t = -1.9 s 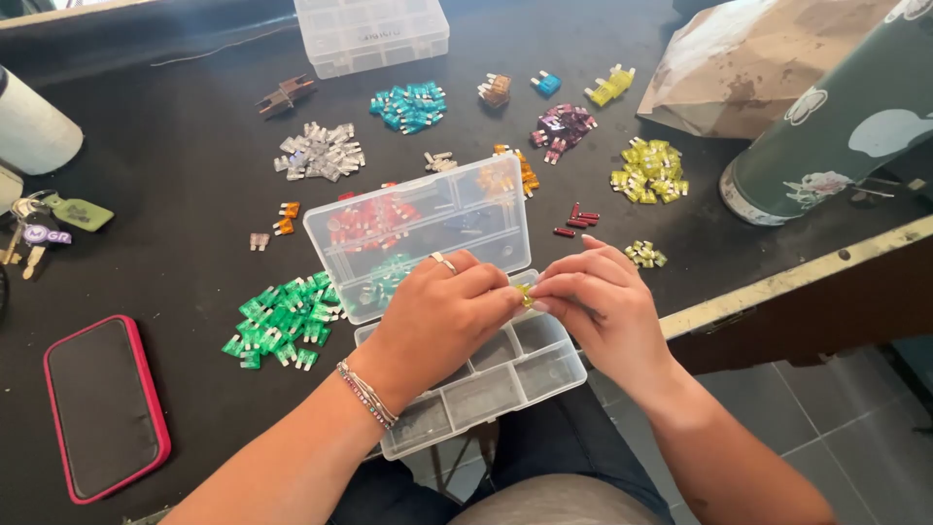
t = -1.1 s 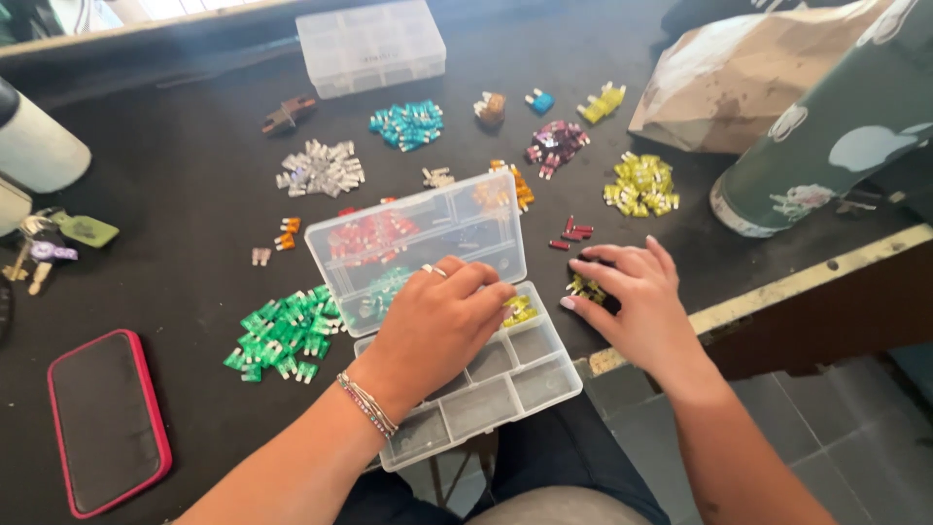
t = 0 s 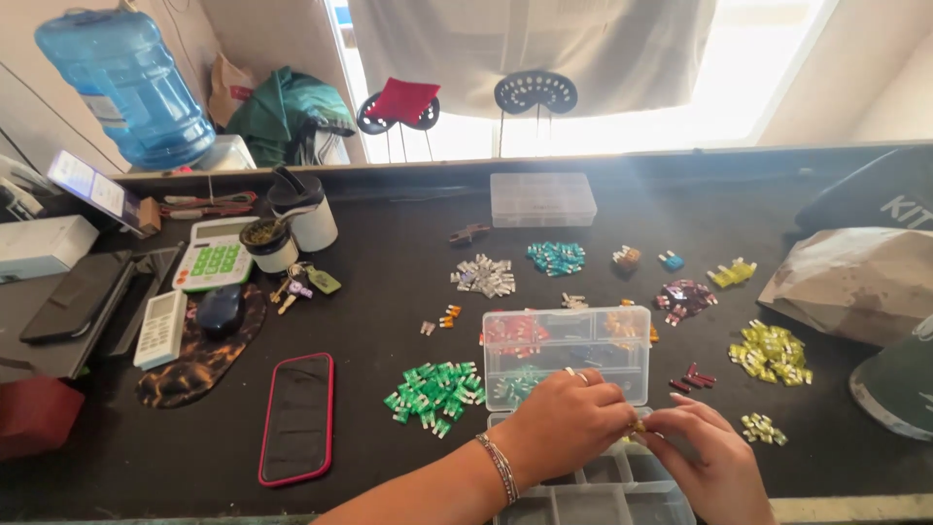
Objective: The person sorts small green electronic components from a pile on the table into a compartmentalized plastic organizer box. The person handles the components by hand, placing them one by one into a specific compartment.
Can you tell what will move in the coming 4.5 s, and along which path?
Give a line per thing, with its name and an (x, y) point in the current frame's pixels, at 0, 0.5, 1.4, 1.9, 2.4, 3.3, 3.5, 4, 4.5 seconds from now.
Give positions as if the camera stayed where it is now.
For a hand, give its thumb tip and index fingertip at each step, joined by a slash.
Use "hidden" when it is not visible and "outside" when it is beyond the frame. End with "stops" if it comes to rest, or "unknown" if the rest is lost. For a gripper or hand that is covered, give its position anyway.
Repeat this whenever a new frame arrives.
small yellow fuse: (639, 429) (551, 374) hidden hidden hidden hidden hidden hidden hidden
small yellow fuse: hidden hidden (585, 350) (589, 349) (539, 365) (531, 364) hidden hidden hidden
small yellow fuse: hidden hidden hidden hidden hidden (575, 352) (570, 351) (550, 336) (548, 333)
left hand: (630, 420)/(616, 423) (533, 374)/(524, 377) (518, 366)/(502, 365) (522, 368)/(511, 358) (525, 366)/(513, 369) (517, 361)/(512, 357) (517, 362)/(512, 356) (517, 358)/(506, 359) (517, 357)/(504, 359)
right hand: (648, 438)/(651, 428) (623, 377)/(634, 329) (617, 338)/(614, 341) (600, 352)/(598, 346) (547, 370)/(544, 356) (581, 350)/(583, 343) (575, 356)/(579, 344) (574, 345)/(574, 341) (555, 340)/(552, 330)

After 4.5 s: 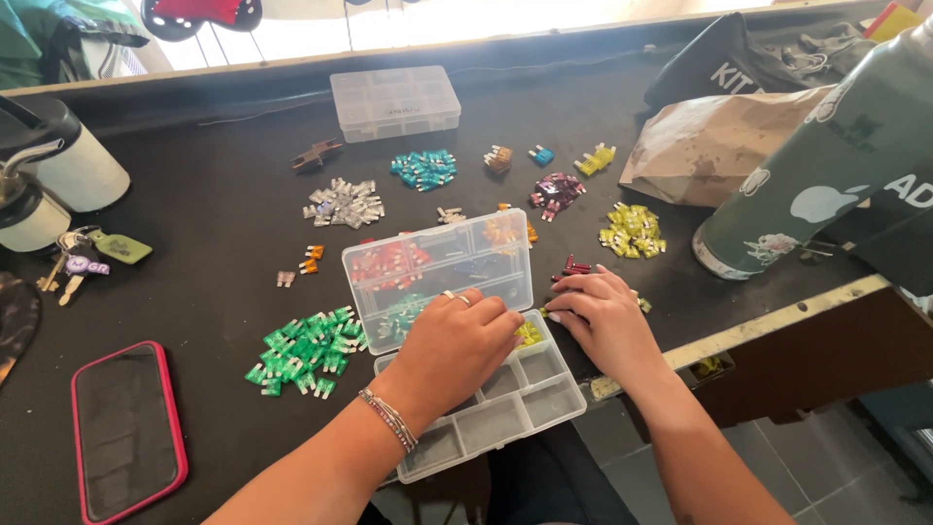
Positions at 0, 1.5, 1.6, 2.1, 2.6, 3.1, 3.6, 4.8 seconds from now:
small yellow fuse: (547, 311) (532, 325) (532, 328) (531, 336) hidden hidden hidden hidden
small yellow fuse: hidden hidden hidden hidden (589, 324) (585, 327) (541, 344) (530, 334)
small yellow fuse: hidden hidden hidden hidden (577, 307) (577, 307) (577, 307) (558, 323)
left hand: (517, 330)/(504, 332) (527, 329)/(524, 327) (529, 330)/(525, 329) (526, 331)/(518, 331) (524, 329)/(519, 324) (522, 330)/(517, 327) (530, 346)/(518, 345) (517, 332)/(509, 333)
right hand: (553, 317)/(551, 307) (535, 333)/(538, 285) (532, 333)/(534, 299) (568, 315)/(575, 282) (594, 319)/(594, 304) (583, 333)/(587, 327) (544, 348)/(546, 343) (562, 320)/(554, 320)

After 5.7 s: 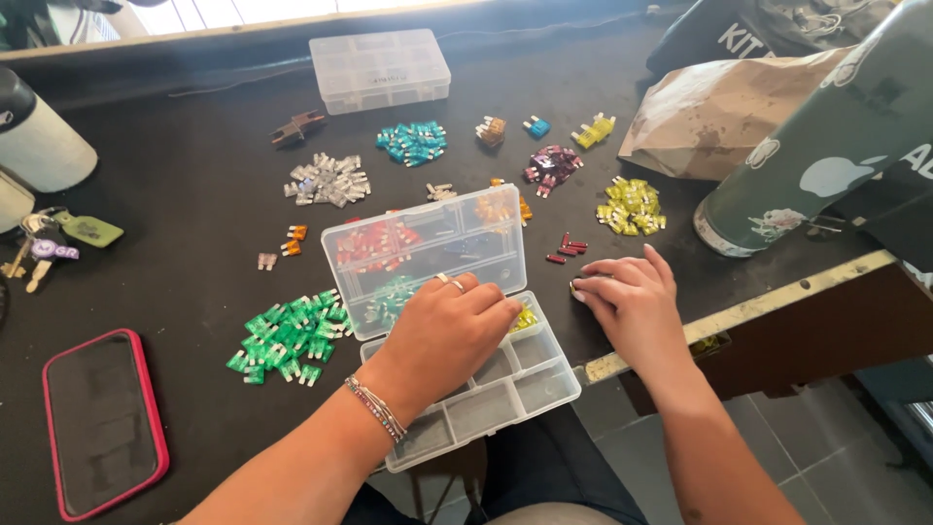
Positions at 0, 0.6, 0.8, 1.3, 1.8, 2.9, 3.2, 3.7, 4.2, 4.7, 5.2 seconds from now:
clear plastic organizer box with open lid: (448, 321) (448, 321) (448, 321) (448, 321) (474, 307) (523, 273) (530, 272) (533, 269) (539, 268) stops
small yellow fuse: (574, 287) (529, 317) (529, 318) (521, 316) hidden hidden hidden hidden hidden hidden hidden
pile of small dark green fuses: (389, 300) (389, 300) (389, 300) (389, 300) (389, 300) (420, 312) (423, 312) (414, 324) (415, 353) stops
bright green fuse: hidden hidden hidden hidden hidden hidden hidden hidden hidden (352, 385) (334, 339)
left hand: (506, 315)/(500, 316) (520, 323)/(502, 326) (521, 322)/(505, 328) (503, 303)/(511, 300) (396, 221)/(406, 203) (428, 288)/(427, 277) (442, 304)/(442, 278) (448, 327)/(450, 297) (398, 323)/(397, 286) (341, 393)/(333, 350) (337, 353)/(351, 323)
right hand: (578, 295)/(578, 286) (532, 327)/(537, 322) (549, 313)/(547, 310) (542, 326)/(537, 303) (567, 311)/(554, 296) (615, 284)/(601, 270) (619, 282)/(610, 268) (622, 281)/(613, 267) stops

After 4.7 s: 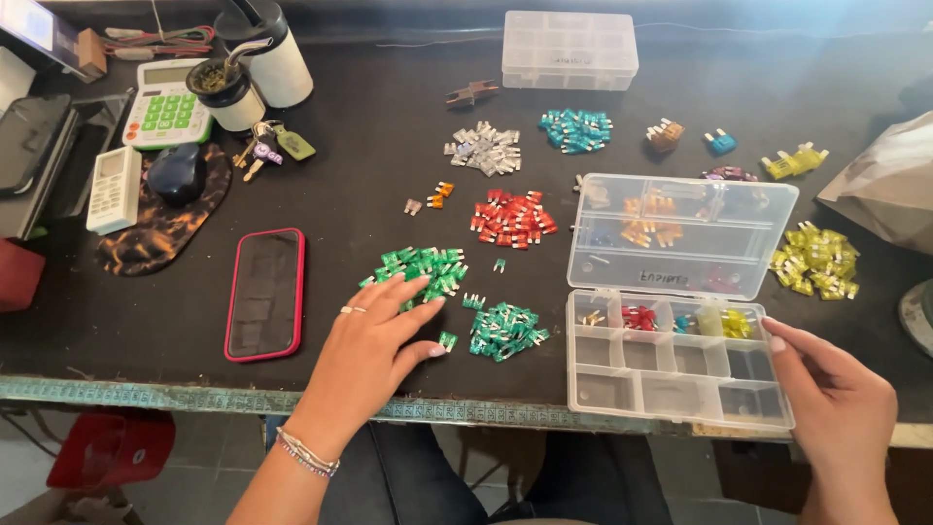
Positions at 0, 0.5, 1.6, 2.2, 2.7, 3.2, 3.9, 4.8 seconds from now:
clear plastic organizer box with open lid: (671, 299) (672, 299) (644, 297) (644, 297) (641, 297) (622, 287) stops
bright green fuse: (448, 341) (445, 295) hidden hidden hidden hidden hidden hidden
small green fuse: hidden hidden hidden hidden hidden hidden (462, 348) (558, 317)
left hand: (436, 344)/(441, 304) (444, 308)/(463, 286) (543, 364)/(546, 297) (532, 354)/(538, 318) (529, 351)/(539, 332) (502, 368)/(502, 321) (445, 368)/(461, 345) (538, 326)/(556, 313)
right hand: (776, 345)/(770, 327) (774, 343)/(770, 324) (781, 342)/(761, 307) (717, 428)/(719, 395) (712, 420)/(725, 411) (687, 425)/(695, 400) (582, 316)/(577, 304) (570, 312)/(579, 305)

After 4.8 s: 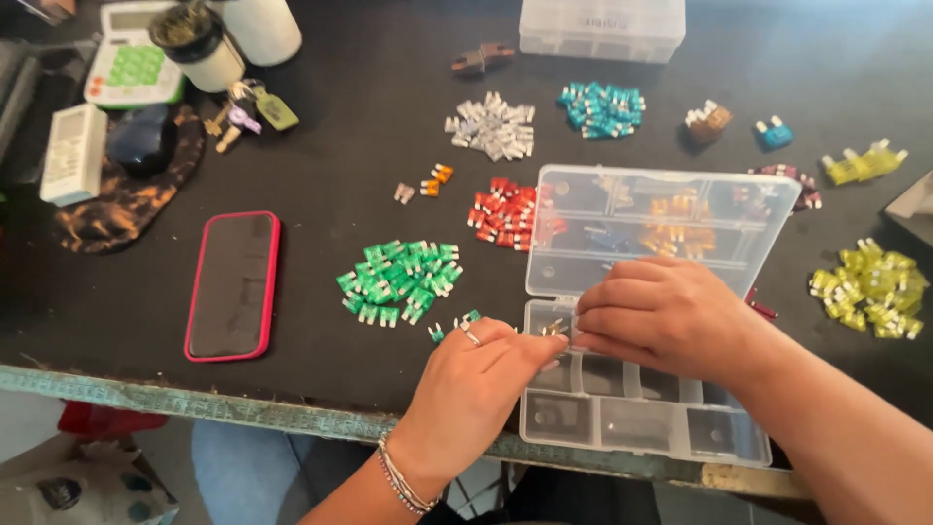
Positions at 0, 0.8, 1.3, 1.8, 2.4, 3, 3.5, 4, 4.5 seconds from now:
small green fuse: (563, 347) (541, 370) stops
small green fuse: hidden (471, 316) (549, 314) (562, 344) (558, 370) stops
small green fuse: hidden hidden hidden hidden (470, 315) (511, 306) (561, 317) (586, 339) (594, 354)
left hand: (539, 352)/(560, 342) (475, 313)/(463, 305) (542, 314)/(547, 306) (537, 315)/(527, 295) (466, 310)/(457, 316) (510, 307)/(501, 304) (560, 328)/(577, 293) (513, 305)/(515, 295) (485, 320)/(486, 317)
right hand: (577, 341)/(588, 331) (574, 338)/(574, 330) (560, 342)/(558, 325) (569, 344)/(566, 342) (571, 359)/(565, 341) (560, 356)/(562, 334) (560, 343)/(567, 327) (589, 337)/(574, 331) (595, 365)/(578, 348)

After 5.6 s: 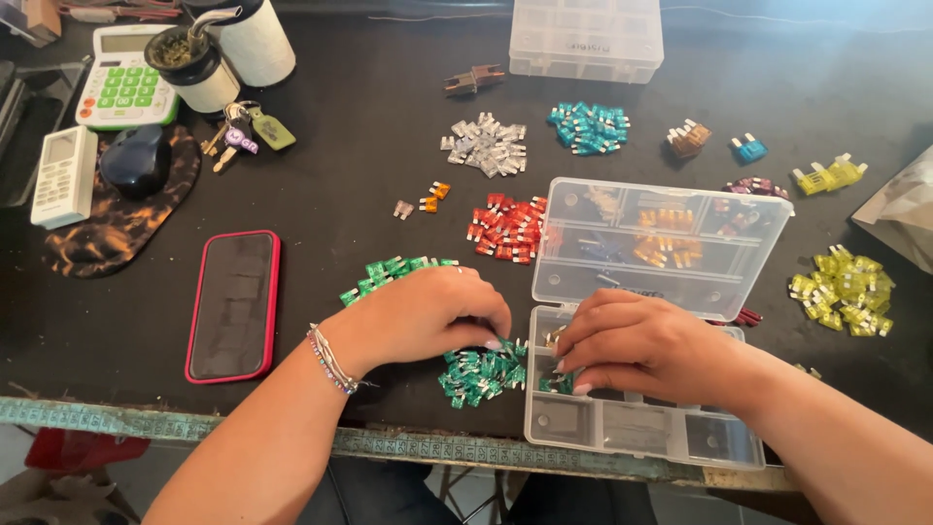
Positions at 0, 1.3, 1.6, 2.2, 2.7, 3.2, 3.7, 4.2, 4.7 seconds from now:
small green fuse: (509, 346) (562, 370) (561, 371) (562, 378) (562, 378) hidden hidden hidden hidden
small green fuse: hidden hidden hidden hidden (514, 353) (547, 361) (563, 367) (559, 378) hidden
small green fuse: hidden hidden hidden hidden hidden hidden hidden (504, 335) (556, 354)
left hand: (500, 346)/(497, 339) (539, 341)/(528, 320) (519, 365)/(514, 340) (513, 340)/(498, 339) (518, 353)/(502, 345) (541, 356)/(553, 343) (542, 351)/(547, 337) (508, 339)/(502, 326) (552, 350)/(550, 339)
right hand: (566, 391)/(558, 373) (570, 364)/(565, 359) (566, 373)/(558, 364) (575, 389)/(573, 372) (572, 384)/(567, 370) (564, 384)/(561, 366) (564, 371)/(562, 363) (570, 374)/(567, 367) (561, 366)/(565, 348)

